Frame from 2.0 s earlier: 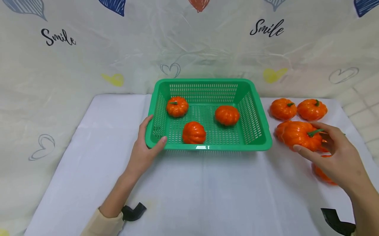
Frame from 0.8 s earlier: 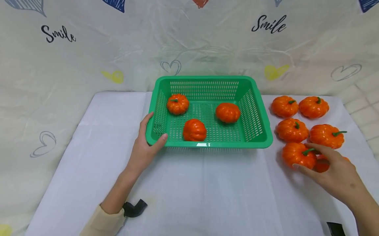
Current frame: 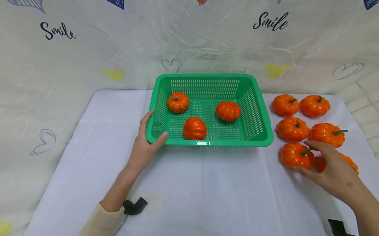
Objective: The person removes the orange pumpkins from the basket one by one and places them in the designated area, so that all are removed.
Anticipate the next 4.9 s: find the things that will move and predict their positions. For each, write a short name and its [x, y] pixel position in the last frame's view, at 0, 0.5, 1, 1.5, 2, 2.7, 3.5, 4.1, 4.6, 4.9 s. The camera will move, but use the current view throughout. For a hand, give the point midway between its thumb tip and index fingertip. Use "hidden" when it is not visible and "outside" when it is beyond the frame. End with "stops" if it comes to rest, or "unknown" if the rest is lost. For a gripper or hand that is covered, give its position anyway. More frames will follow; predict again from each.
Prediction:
orange toy pumpkin: [296, 156] [304, 160] stops
left hand: [164, 122] [163, 122] [164, 122] [163, 122] [164, 122] [170, 121] [196, 119] [205, 122] [207, 127] [204, 120]
right hand: [306, 157] [317, 140] [309, 125] [282, 124] [268, 120] [264, 121] stops

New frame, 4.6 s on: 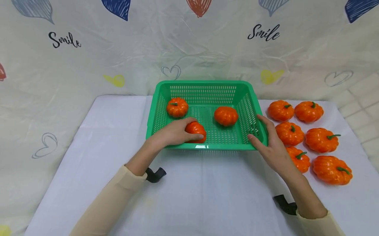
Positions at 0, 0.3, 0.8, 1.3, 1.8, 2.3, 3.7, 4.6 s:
orange toy pumpkin: [195, 132] [194, 129] [192, 115] [182, 109] [156, 95] [131, 96] [117, 107] [116, 108]
left hand: [205, 131] [203, 124] [200, 111] [187, 106] [160, 93] [136, 95] [120, 107] [127, 93]

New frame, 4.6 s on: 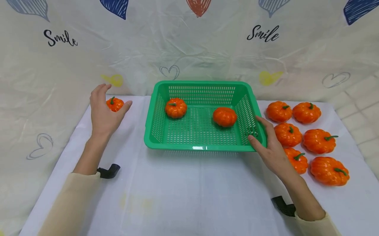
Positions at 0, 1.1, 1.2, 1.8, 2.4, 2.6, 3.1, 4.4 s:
orange toy pumpkin: [176, 108] [176, 108] [176, 108] [177, 109] [184, 113] [186, 115] [186, 114] [169, 84]
left hand: [125, 93] [178, 100] [179, 101] [184, 103] [188, 112] [190, 115] [190, 115] [174, 83]

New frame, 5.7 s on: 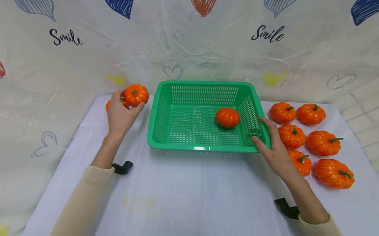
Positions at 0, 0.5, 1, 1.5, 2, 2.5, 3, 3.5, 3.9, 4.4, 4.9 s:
orange toy pumpkin: [136, 96] [139, 106] [139, 109] stops
left hand: [139, 96] [142, 108] [142, 111] [142, 109] [138, 98] [170, 90] [207, 104] [227, 113] [239, 119] [238, 117] [238, 121]

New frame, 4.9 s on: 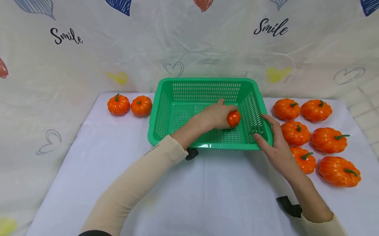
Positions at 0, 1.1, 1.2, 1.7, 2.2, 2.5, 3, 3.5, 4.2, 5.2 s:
orange toy pumpkin: [231, 118] [221, 114] [220, 111] [208, 100] [186, 95] [174, 94] [155, 93] [133, 101] [128, 122] [135, 129]
left hand: [240, 118] [227, 114] [226, 110] [216, 98] [188, 95] [175, 95] [157, 93] [136, 100] [131, 123] [138, 129]

